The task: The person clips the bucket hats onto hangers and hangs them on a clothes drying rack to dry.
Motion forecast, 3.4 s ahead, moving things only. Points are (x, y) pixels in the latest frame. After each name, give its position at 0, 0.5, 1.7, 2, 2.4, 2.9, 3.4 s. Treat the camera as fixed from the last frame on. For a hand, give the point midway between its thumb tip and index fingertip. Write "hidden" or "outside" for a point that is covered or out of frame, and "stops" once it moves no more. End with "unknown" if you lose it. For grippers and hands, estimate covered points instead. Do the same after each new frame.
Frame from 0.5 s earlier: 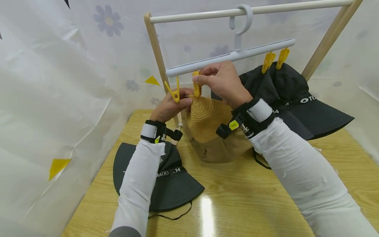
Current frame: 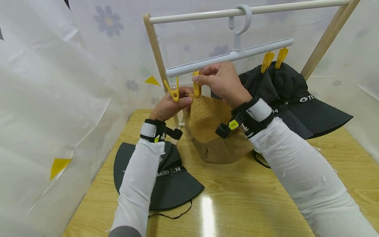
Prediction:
left hand: (195, 99) (195, 98) (197, 97) (197, 96) (197, 95) (198, 93) (200, 91)

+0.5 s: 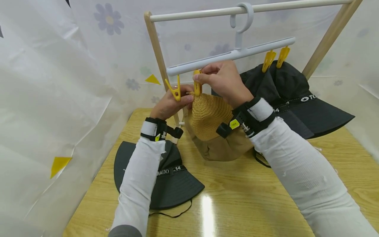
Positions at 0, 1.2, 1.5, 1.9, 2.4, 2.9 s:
left hand: (196, 97) (197, 96) (197, 95) (198, 95) (198, 92) (200, 90)

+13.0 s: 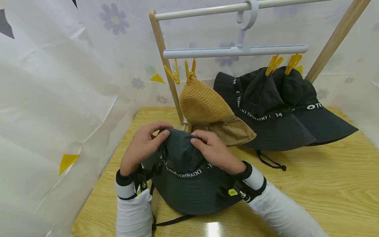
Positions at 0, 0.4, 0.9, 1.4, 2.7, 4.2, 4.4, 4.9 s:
black bucket hat with lettered band: (188, 172) (189, 171) (190, 170) (190, 171) (182, 166) (173, 165) stops
left hand: (173, 130) (175, 133) (175, 136) (170, 135) (160, 133) (148, 133) stops
right hand: (191, 142) (192, 140) (191, 141) (194, 137) (190, 99) (186, 72) (185, 72) (181, 76)

